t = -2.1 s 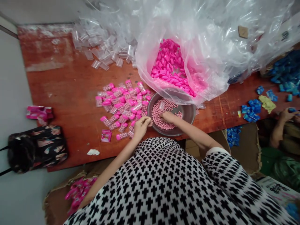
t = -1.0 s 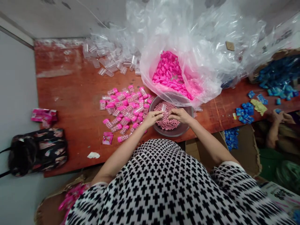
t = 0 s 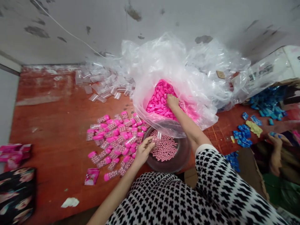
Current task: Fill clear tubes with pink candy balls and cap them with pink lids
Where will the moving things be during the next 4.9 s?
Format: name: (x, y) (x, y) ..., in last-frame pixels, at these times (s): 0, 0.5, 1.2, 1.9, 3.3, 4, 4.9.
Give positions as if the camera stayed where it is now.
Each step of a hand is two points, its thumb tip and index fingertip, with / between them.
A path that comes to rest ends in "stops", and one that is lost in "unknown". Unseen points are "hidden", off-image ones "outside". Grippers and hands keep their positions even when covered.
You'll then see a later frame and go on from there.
clear plastic tube: (155, 139) (149, 135) (155, 132) (161, 140) (159, 146) (133, 140) (133, 140)
pink lid: hidden hidden (167, 122) (164, 146) (164, 153) (128, 143) hidden
clear plastic tube: (159, 135) (159, 135) (159, 135) (159, 135) (159, 135) (159, 135) (170, 138)
left hand: (155, 143)/(155, 138) (150, 141)/(150, 135) (153, 139)/(154, 131) (159, 157)/(161, 148) (159, 160)/(161, 153) (126, 150)/(125, 142) (153, 158)/(154, 151)
right hand: (169, 97)/(168, 96) (173, 103)/(173, 101) (167, 126)/(164, 120) (164, 157)/(162, 149) (164, 157)/(161, 156) (203, 145)/(200, 146) (171, 139)/(171, 135)

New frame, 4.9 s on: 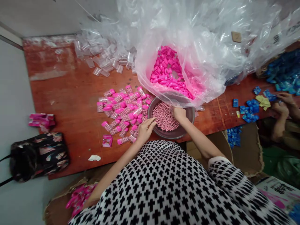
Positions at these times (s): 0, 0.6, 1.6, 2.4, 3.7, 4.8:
clear plastic tube: (172, 111) (160, 111) (163, 117) (156, 110) (163, 105) (161, 117)
left hand: (156, 123)/(157, 118) (151, 123)/(153, 119) (162, 119)/(164, 115) (154, 110)/(156, 108) (162, 108)/(163, 103) (163, 122)/(164, 118)
right hand: (173, 111)/(173, 108) (160, 115)/(158, 111) (164, 122)/(163, 117) (177, 74)/(176, 75) unknown

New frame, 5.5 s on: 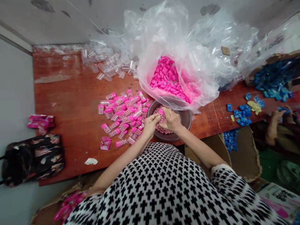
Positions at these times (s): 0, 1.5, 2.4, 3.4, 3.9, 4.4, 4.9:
clear plastic tube: (160, 117) (127, 122) stops
clear plastic tube: hidden (179, 139) (158, 123) (162, 115) (155, 110) (154, 106) (160, 107)
clear plastic tube: hidden (198, 114) (161, 108) stops
left hand: (162, 117)/(161, 114) (180, 136)/(177, 140) (149, 121)/(149, 117) (161, 118)/(162, 114) (155, 112)/(156, 108) (153, 109)/(154, 106) (159, 110)/(160, 105)
right hand: (159, 121)/(160, 108) (199, 111)/(196, 111) (159, 126)/(158, 125) (166, 118)/(163, 110) (169, 75)/(171, 73) (171, 74)/(171, 72) (166, 104)/(160, 95)

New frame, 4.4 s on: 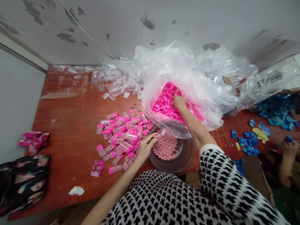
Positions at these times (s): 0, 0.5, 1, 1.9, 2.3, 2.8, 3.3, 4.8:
clear plastic tube: (157, 135) (164, 137) (165, 153) (161, 162) (135, 141) hidden hidden hidden
pink lid: hidden (166, 133) (168, 155) (165, 161) (143, 138) hidden hidden hidden
clear plastic tube: (163, 132) (163, 132) (163, 132) (163, 132) (165, 133) (175, 137) (159, 141) (156, 142)
left hand: (156, 139)/(157, 134) (162, 142)/(163, 135) (167, 157)/(169, 151) (163, 162)/(165, 157) (140, 143)/(141, 137) (152, 151)/(153, 145) (151, 155)/(152, 149) (158, 143)/(158, 139)
right hand: (176, 99)/(176, 97) (170, 137)/(165, 127) (170, 158)/(164, 149) (165, 160)/(163, 160) (161, 135)/(165, 132) (175, 137)/(174, 134) (161, 145)/(160, 143) (178, 105)/(177, 105)

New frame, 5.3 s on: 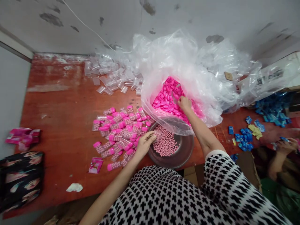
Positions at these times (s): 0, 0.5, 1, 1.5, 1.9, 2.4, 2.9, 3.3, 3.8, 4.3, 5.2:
clear plastic tube: (156, 134) (161, 132) (166, 144) (162, 150) (178, 182) (162, 146) (163, 141) (164, 141) (164, 141) (161, 144) (155, 148)
pink lid: hidden (167, 131) (171, 140) (166, 147) (162, 154) (158, 162) (155, 168) (155, 166) (155, 165) (168, 149) (172, 150)
left hand: (156, 136)/(156, 132) (161, 132)/(160, 126) (165, 146)/(165, 138) (161, 149)/(163, 143) (177, 159)/(180, 157) (160, 134)/(163, 136) (159, 132)/(164, 134) (159, 131)/(164, 133) (159, 130)/(165, 133) (156, 131)/(162, 139) (148, 135)/(159, 141)
right hand: (180, 101)/(179, 101) (171, 137)/(171, 138) (172, 145)/(169, 138) (167, 152)/(163, 143) (153, 175)/(150, 172) (153, 173)/(151, 169) (154, 170)/(153, 166) (154, 169)/(153, 165) (154, 169)/(154, 165) (167, 151)/(167, 151) (159, 167)/(157, 163)

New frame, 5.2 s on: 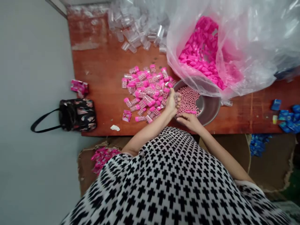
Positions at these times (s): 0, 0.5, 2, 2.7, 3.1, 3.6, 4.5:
clear plastic tube: (177, 99) (175, 99) (187, 107) (201, 103) (180, 103) (186, 102) (182, 104)
pink lid: (191, 112) (191, 112) (191, 112) (191, 112) hidden hidden (190, 105)
left hand: (171, 87)/(181, 97) (166, 87)/(178, 96) (187, 105)/(186, 103) (182, 101)/(183, 101) (175, 99)/(175, 98) (185, 105)/(185, 98) (183, 105)/(181, 104)
right hand: (179, 119)/(177, 117) (169, 125)/(167, 124) (185, 110)/(188, 103) (202, 105)/(201, 106) (181, 105)/(179, 101) (184, 107)/(184, 99) (189, 107)/(188, 105)

